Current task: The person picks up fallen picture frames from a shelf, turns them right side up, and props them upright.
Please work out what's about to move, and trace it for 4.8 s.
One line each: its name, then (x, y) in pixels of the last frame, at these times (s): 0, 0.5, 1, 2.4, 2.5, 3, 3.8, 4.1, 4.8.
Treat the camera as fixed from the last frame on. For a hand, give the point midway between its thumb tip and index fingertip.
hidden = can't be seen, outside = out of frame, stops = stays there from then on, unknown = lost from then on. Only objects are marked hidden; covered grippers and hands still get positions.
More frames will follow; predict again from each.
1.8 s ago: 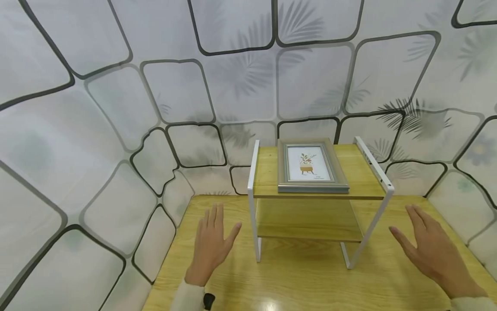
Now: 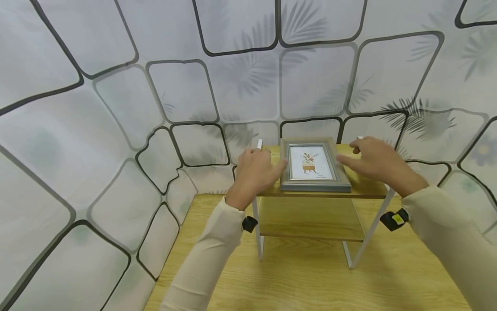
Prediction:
silver picture frame with plant print: (312, 163) (312, 163) (312, 163) (313, 142) (313, 140) (313, 134) (316, 133) stops
left hand: (278, 166) (282, 173) (279, 171) (285, 147) stops
right hand: (343, 153) (336, 167) (336, 168) (336, 142) (337, 140) (340, 134) (343, 133) (345, 134) (351, 107)

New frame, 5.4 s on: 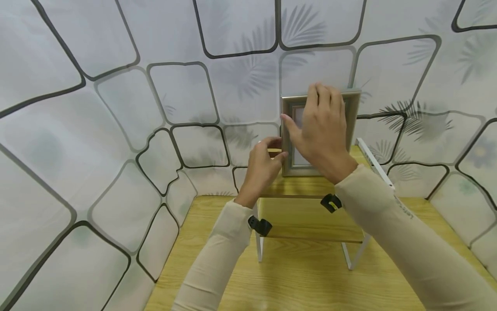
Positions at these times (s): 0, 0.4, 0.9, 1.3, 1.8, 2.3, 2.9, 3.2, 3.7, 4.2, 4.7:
silver picture frame with plant print: (318, 135) (317, 134) (317, 133) (318, 133) (319, 134) (323, 135) (332, 138) (333, 138) (337, 139) (336, 139) (331, 137)
left hand: (285, 146) (286, 147) (290, 149) (298, 153) (307, 157) (318, 159) (316, 160) (320, 166) (328, 167) (323, 167) (309, 164)
right hand: (297, 102) (295, 104) (290, 107) (290, 103) (297, 104) (310, 103) (322, 102) (325, 102) (330, 101) (327, 101) (319, 103)

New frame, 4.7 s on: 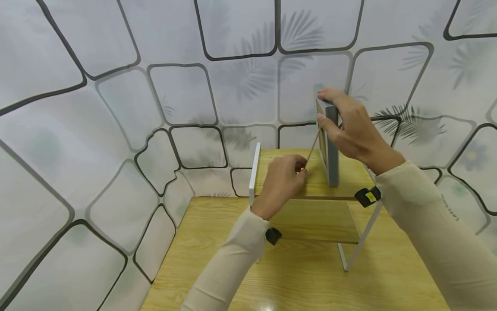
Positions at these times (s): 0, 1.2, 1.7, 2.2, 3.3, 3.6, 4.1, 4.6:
silver picture frame with plant print: (328, 139) (318, 141) stops
left hand: (306, 165) (293, 168) (292, 164) (306, 157) (328, 161) (327, 161) (323, 161) (315, 162)

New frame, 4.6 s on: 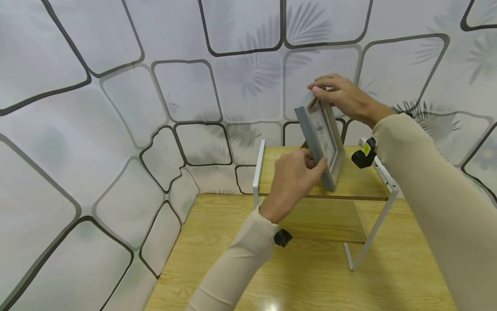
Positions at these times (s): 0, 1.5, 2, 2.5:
left hand: (321, 161) (299, 152) (291, 147) (289, 146)
right hand: (310, 88) (327, 89) (338, 90) (341, 91)

